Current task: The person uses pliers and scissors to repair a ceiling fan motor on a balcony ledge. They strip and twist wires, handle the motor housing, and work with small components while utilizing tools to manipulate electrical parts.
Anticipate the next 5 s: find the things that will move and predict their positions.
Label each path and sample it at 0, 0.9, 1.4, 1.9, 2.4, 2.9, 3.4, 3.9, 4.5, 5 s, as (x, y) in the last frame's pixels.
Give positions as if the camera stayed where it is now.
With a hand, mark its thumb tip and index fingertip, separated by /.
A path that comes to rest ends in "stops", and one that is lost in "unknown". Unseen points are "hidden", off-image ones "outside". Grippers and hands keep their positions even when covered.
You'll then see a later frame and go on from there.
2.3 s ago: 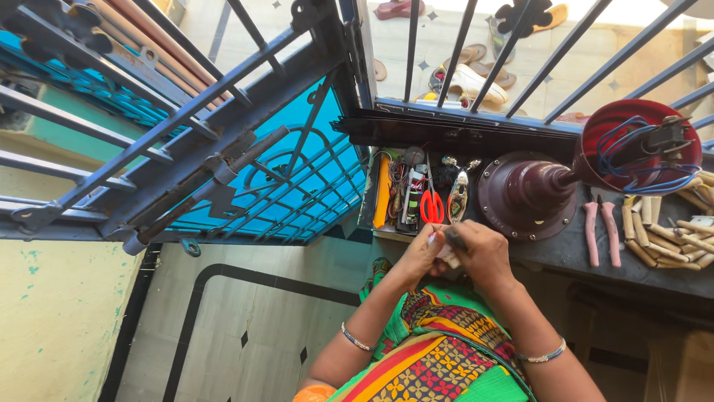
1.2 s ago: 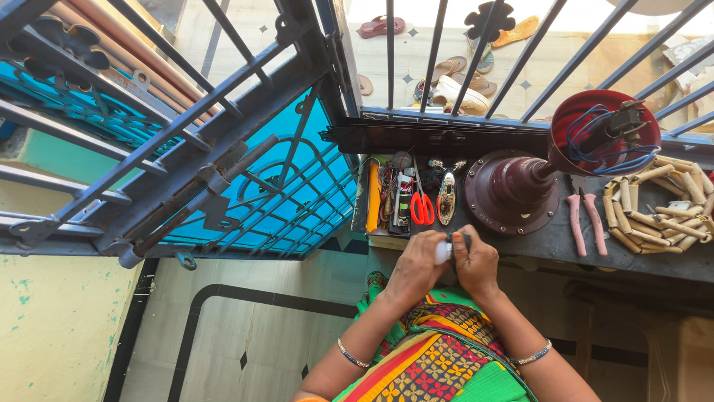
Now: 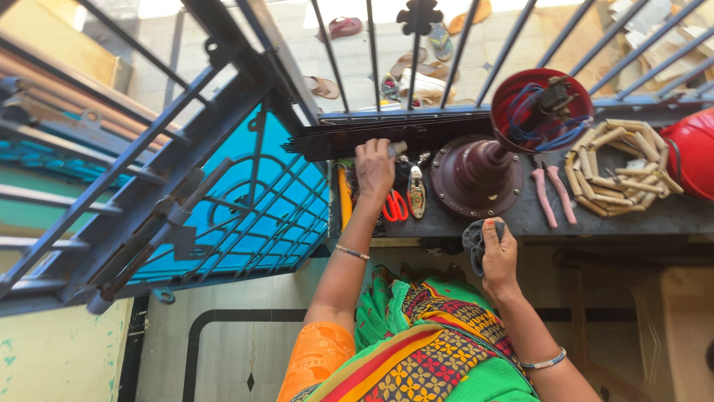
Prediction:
white light bulb: (393, 150) (411, 154) stops
dark grey cloth: (477, 240) (585, 225) (579, 226) (591, 274) (603, 223) (647, 229) (668, 248) (659, 239) (654, 241) (656, 230)
pink-handled pliers: (549, 185) (549, 185) (549, 185) (548, 236) (578, 254) (639, 261) (672, 268) (637, 243) (625, 244) (654, 253)
left hand: (394, 158)/(388, 142) (541, 246)/(543, 239) (553, 237)/(537, 221) (551, 248)/(556, 249) (584, 266)/(569, 258) (614, 273)/(647, 278) (642, 291)/(660, 286) (631, 242)/(629, 229) (617, 234)/(612, 233) (640, 255)/(642, 270)
right hand: (490, 222)/(480, 228) (576, 229)/(592, 214) (573, 236)/(590, 216) (582, 280)/(581, 271) (591, 226)/(607, 205) (654, 211)/(648, 207) outside/(663, 227) (635, 250)/(642, 235) (628, 252)/(629, 234) (685, 221)/(649, 219)

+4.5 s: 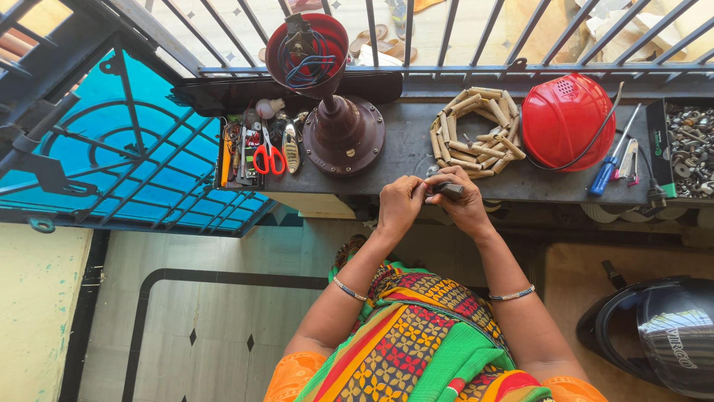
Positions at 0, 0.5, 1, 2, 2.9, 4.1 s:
dark grey cloth: (448, 189) (453, 179) (443, 193) (507, 185) (485, 178) (482, 203)
pink-handled pliers: (431, 192) (450, 201) (450, 219) (438, 199) (468, 220) (448, 199)
left hand: (424, 184)/(423, 183) (432, 201)/(447, 218) (443, 221)/(443, 204) (441, 231)/(454, 211) (443, 238)/(462, 227) (445, 239)/(448, 212)
right hand: (428, 199)/(429, 182) (469, 170)/(454, 170) (471, 171)/(440, 187) (527, 147)/(514, 154) (503, 157)/(491, 160) (491, 172)/(481, 179)

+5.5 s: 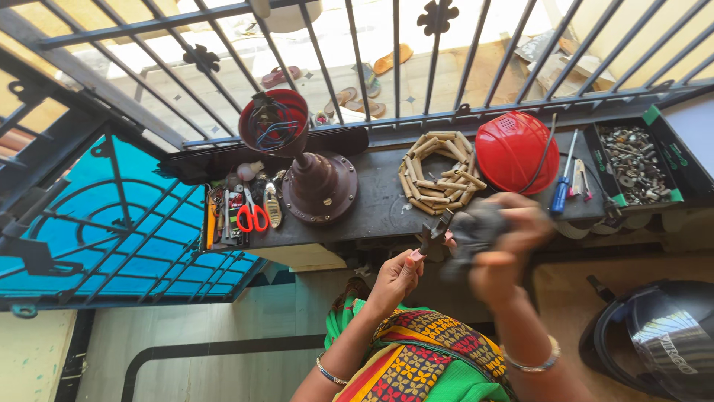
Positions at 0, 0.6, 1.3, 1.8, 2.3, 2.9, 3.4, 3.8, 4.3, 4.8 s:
dark grey cloth: (473, 237) (441, 248) (424, 276) (394, 223) (393, 220) (392, 216) (391, 215) (423, 207) (450, 182) (405, 225)
pink-handled pliers: (430, 245) (424, 253) (410, 286) (392, 248) (388, 253) (391, 245) (394, 243) (412, 230) (395, 188) (380, 189)
left hand: (411, 259)/(418, 276) (411, 263)/(412, 283) (405, 280)/(408, 301) (386, 246)/(393, 261) (384, 249)/(393, 264) (385, 247)/(394, 261) (387, 238)/(397, 252) (404, 228)/(408, 246) (384, 205)/(398, 221) (359, 205)/(379, 224)
right hand: (476, 252)/(489, 207) (434, 244)/(424, 221) (436, 270)/(404, 236) (395, 224)/(383, 208) (392, 221)/(384, 211) (400, 217)/(390, 208) (399, 215)/(389, 203) (436, 203)/(433, 188) (462, 172)/(465, 155) (389, 208)/(397, 179)

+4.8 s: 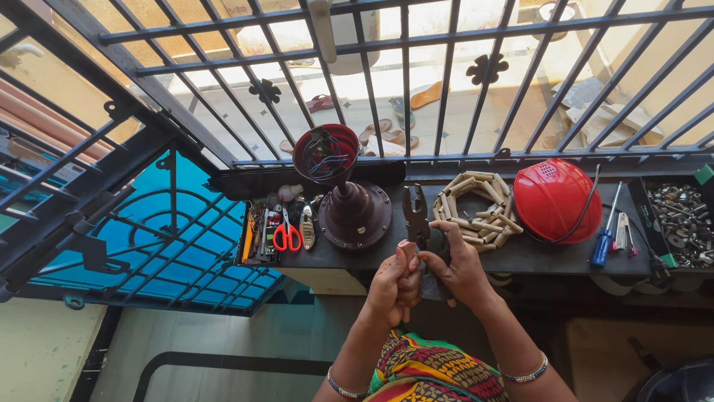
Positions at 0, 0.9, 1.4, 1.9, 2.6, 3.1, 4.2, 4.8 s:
dark grey cloth: (436, 271) (504, 241) (456, 253) (507, 230) (426, 282) (345, 302) (202, 398) outside
pink-handled pliers: (415, 232) (436, 261) (438, 286) (438, 286) (399, 278) (338, 300) outside outside
left hand: (394, 246)/(411, 266) (409, 269)/(412, 292) (417, 286)/(419, 309) (416, 296)/(419, 319) (380, 294)/(390, 316) (330, 317)/(342, 332) outside outside
right hand: (422, 252)/(432, 225) (511, 226)/(511, 226) (454, 243)/(467, 226) (519, 212)/(514, 211) (410, 253)/(409, 242) (327, 274)/(331, 270) outside/(180, 386) outside/(83, 391)

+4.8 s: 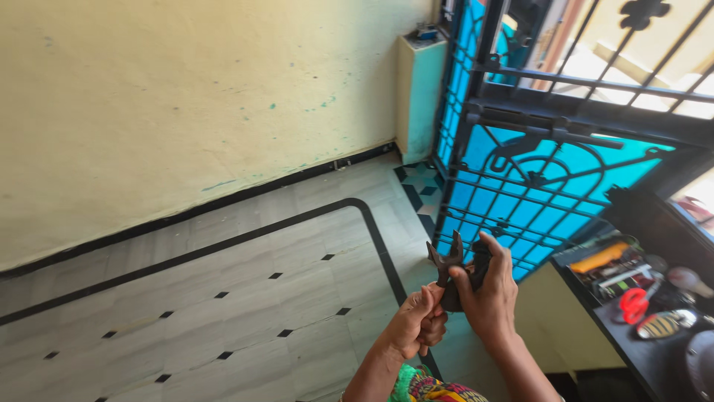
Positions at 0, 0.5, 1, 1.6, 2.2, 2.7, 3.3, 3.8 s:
dark grey cloth: (466, 281) (495, 284) (464, 315) (406, 304) (421, 295) (432, 277) (443, 267) (441, 269)
pink-handled pliers: (446, 270) (390, 252) (385, 254) (425, 285) (401, 280) (418, 265) (441, 259) (431, 270)
left hand: (419, 286)/(431, 312) (367, 269)/(387, 295) (363, 276)/(387, 297) (400, 301)/(418, 327) (379, 297)/(398, 322) (401, 279)/(414, 298) (426, 273)/(419, 246) (432, 256)/(428, 245)
right hand: (458, 268)/(486, 237) (481, 285)/(489, 266) (450, 302)/(477, 286) (428, 299)/(418, 311) (418, 305)/(422, 289) (442, 271)/(441, 258) (455, 258)/(457, 238) (447, 259)/(449, 240)

